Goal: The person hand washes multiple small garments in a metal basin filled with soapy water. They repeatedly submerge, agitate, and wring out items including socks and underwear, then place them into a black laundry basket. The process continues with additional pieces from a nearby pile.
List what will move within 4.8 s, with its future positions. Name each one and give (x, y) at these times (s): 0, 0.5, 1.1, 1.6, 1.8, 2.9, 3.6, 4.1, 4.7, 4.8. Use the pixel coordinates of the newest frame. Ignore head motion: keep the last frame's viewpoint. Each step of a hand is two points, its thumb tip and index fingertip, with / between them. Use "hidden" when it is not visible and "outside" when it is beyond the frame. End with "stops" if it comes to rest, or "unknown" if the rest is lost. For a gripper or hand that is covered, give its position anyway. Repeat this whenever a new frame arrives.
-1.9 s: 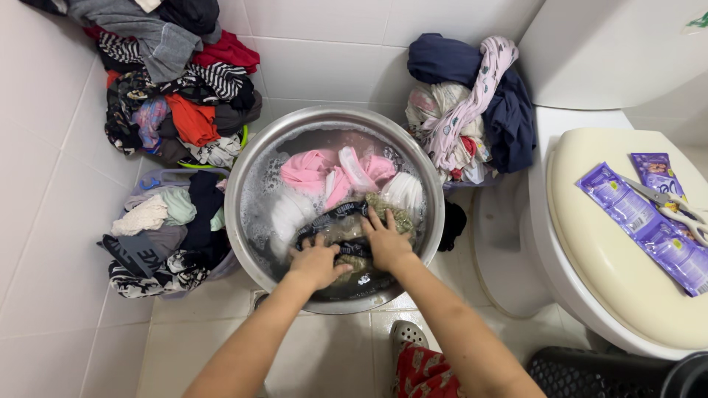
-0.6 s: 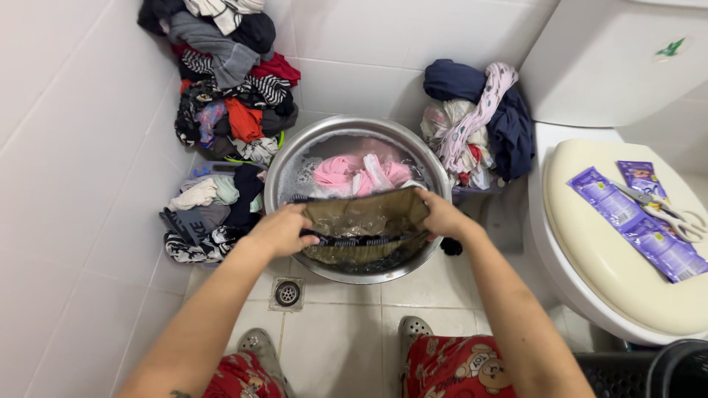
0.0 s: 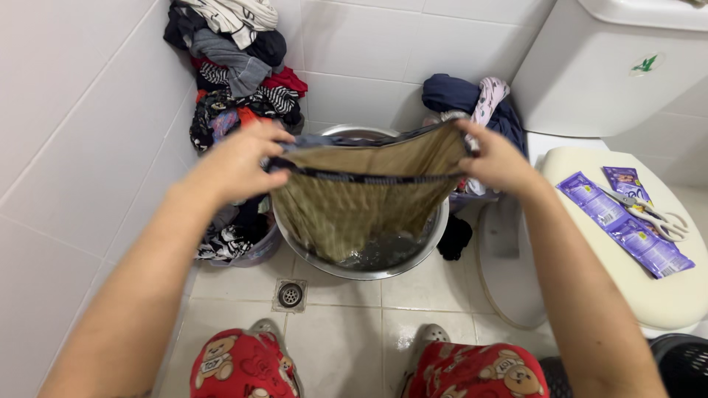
olive green underwear with black waistband: (363, 199) (359, 199) (356, 220) (349, 232) (347, 237) (359, 213) (360, 237) (361, 219) (357, 230) (356, 237)
left hand: (284, 180)/(285, 159) (297, 174)/(277, 167) (323, 207)/(307, 200) (326, 254)/(323, 230) (323, 254)/(323, 252) (307, 212)/(301, 171) (387, 202)/(376, 168) (351, 199)/(350, 186) stops
right hand: (462, 163)/(456, 123) (452, 177)/(451, 170) (401, 236)/(393, 202) (371, 248)/(368, 214) (369, 250)/(370, 232) (428, 210)/(408, 176) (369, 204)/(372, 171) (345, 238)/(344, 216) (363, 237)/(360, 219) (364, 232)/(360, 218)

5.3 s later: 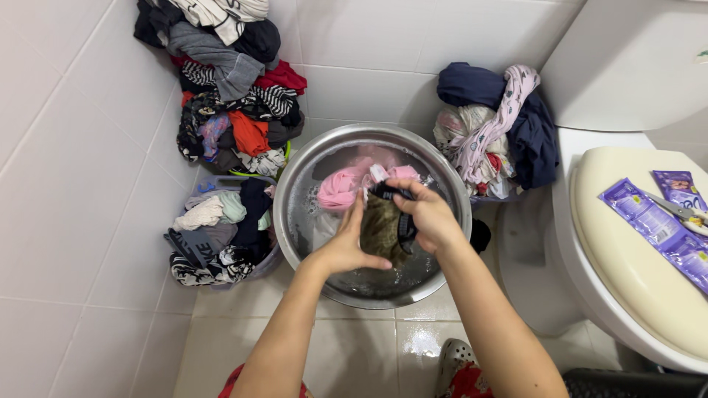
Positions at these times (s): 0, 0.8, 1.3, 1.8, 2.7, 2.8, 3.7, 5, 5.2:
olive green underwear with black waistband: (384, 224) (367, 253) (377, 252) (390, 224) (388, 246) (391, 247) (390, 231) (371, 258) (374, 258)
left hand: (386, 267)/(355, 188) (361, 226)/(351, 191) (363, 232)/(355, 197) (368, 255)/(361, 198) (376, 212)/(359, 211) (373, 216)/(352, 207) (311, 222)/(317, 210) (331, 265)/(339, 240) (329, 274)/(334, 234)
right hand: (396, 198)/(388, 186) (376, 251)/(373, 234) (390, 245)/(386, 238) (400, 186)/(389, 181) (380, 225)/(375, 204) (387, 222)/(380, 203) (468, 227)/(464, 196) (406, 258)/(395, 230) (424, 264)/(415, 231)

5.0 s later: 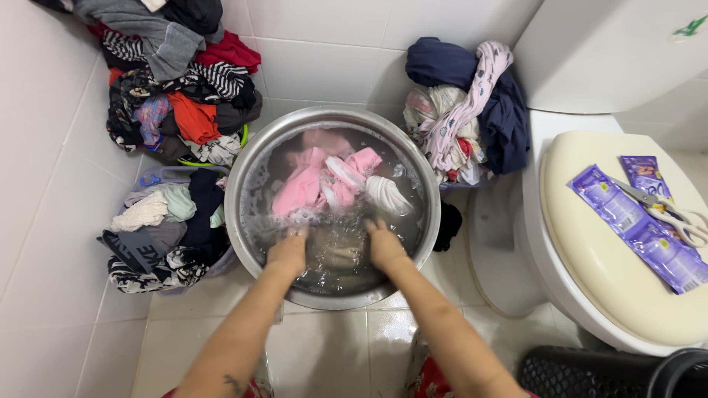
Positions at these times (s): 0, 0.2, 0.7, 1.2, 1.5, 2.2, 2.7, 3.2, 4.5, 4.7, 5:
olive green underwear with black waistband: (338, 245) (341, 247) (356, 235) (357, 256) (346, 267) (356, 227) (359, 206) (354, 224) (353, 219) (369, 209) (356, 199)
left hand: (296, 255)/(305, 227) (293, 265)/(298, 222) (297, 238)/(296, 167) (373, 217)/(360, 153) (373, 230)/(367, 214) (337, 271)/(312, 194) (318, 235)/(315, 200) (323, 239)/(318, 215) (355, 226)/(360, 190) (366, 223)/(380, 176) (321, 218)/(340, 170)
right hand: (375, 245)/(364, 215) (393, 252)/(384, 217) (433, 224)/(417, 170) (366, 235)/(388, 140) (350, 239)/(357, 194) (368, 186)/(367, 172) (403, 188)/(405, 164) (399, 215)/(400, 195) (374, 200)/(357, 215) (382, 184)/(344, 198) (391, 173)/(365, 179)

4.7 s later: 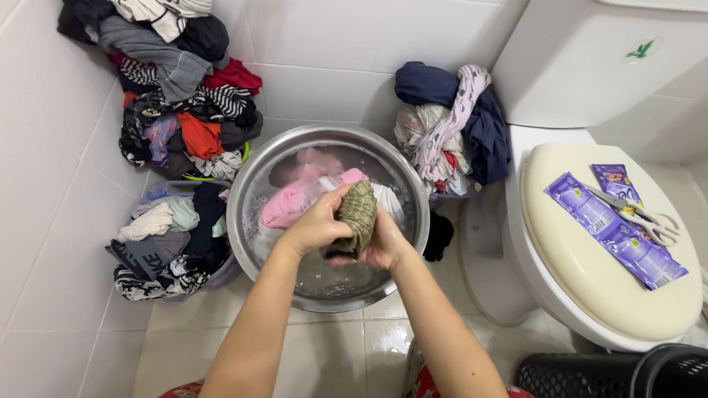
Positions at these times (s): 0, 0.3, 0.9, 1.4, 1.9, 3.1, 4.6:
olive green underwear with black waistband: (355, 219) (343, 208) (328, 225) (328, 205) (333, 239) hidden (198, 240)
left hand: (353, 230)/(365, 188) (310, 224)/(327, 182) (296, 207)/(319, 198) (334, 179)/(343, 196) (361, 222)/(357, 232) (343, 222)/(334, 221) (153, 237)/(158, 235)
right hand: (368, 196)/(333, 209) (375, 185)/(351, 191) (342, 198)/(347, 195) (302, 250)/(322, 253) (304, 307)/(306, 298) (300, 289)/(292, 278) (203, 229)/(200, 202)

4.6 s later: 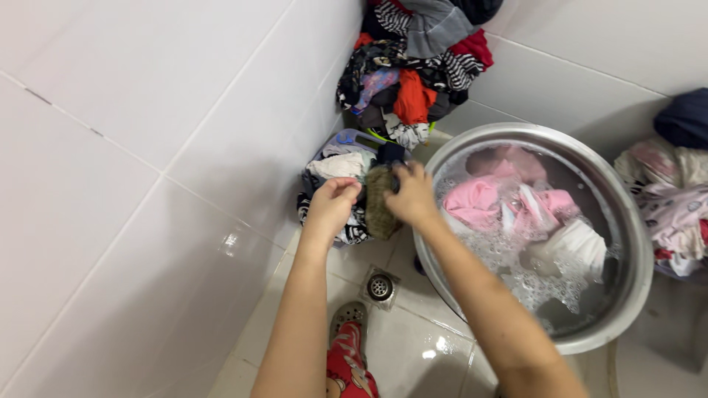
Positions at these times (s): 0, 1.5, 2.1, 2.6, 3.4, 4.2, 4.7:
olive green underwear with black waistband: (381, 200) (376, 180) (377, 203) stops
white underwear with pink trim: (571, 249) (571, 249) (571, 249) (571, 249) (532, 262) (526, 266) (512, 245)
left hand: (358, 184)/(357, 183) (370, 185)/(367, 181) (482, 208)/(480, 202) (542, 247)/(533, 241) (526, 254)/(518, 230) (499, 273)/(492, 247) (465, 271)/(472, 251)
right hand: (388, 193)/(395, 166) (341, 201)/(355, 184) (493, 236)/(498, 220) (538, 276)/(546, 263) (537, 250)/(546, 252) (572, 265)/(600, 272) (524, 270)/(520, 255)

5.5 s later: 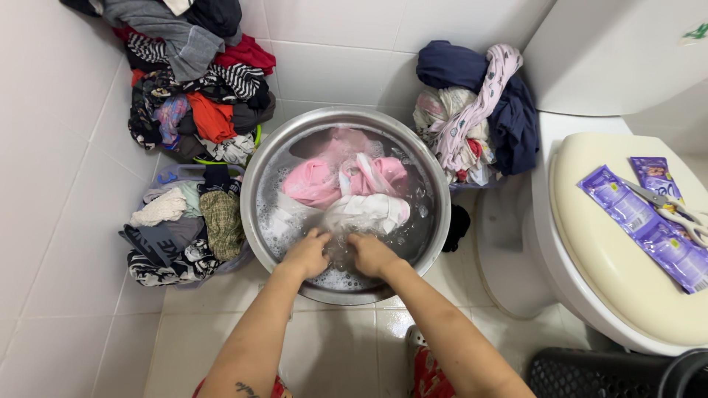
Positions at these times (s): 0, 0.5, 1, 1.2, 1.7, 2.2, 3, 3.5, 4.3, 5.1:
white underwear with pink trim: (365, 214) (371, 218) (368, 229) (369, 230) (371, 231) (353, 234) (361, 245) (369, 217) (359, 231) (346, 241)
left hand: (327, 259)/(329, 236) (336, 261)/(337, 233) (346, 230)/(341, 226) (337, 214)/(339, 218) (328, 230)/(333, 221) (342, 253)/(326, 221) (318, 261)/(323, 223) (307, 211)/(328, 183) (300, 240)/(314, 201) (327, 255)/(325, 229)
right hand: (356, 254)/(348, 242) (345, 251)/(344, 233) (371, 214)/(373, 211) (405, 208)/(397, 208) (427, 235)/(418, 197) (377, 246)/(373, 225) (391, 244)/(390, 211) (429, 199)/(428, 155) (398, 248)/(405, 205) (370, 229)/(370, 231)

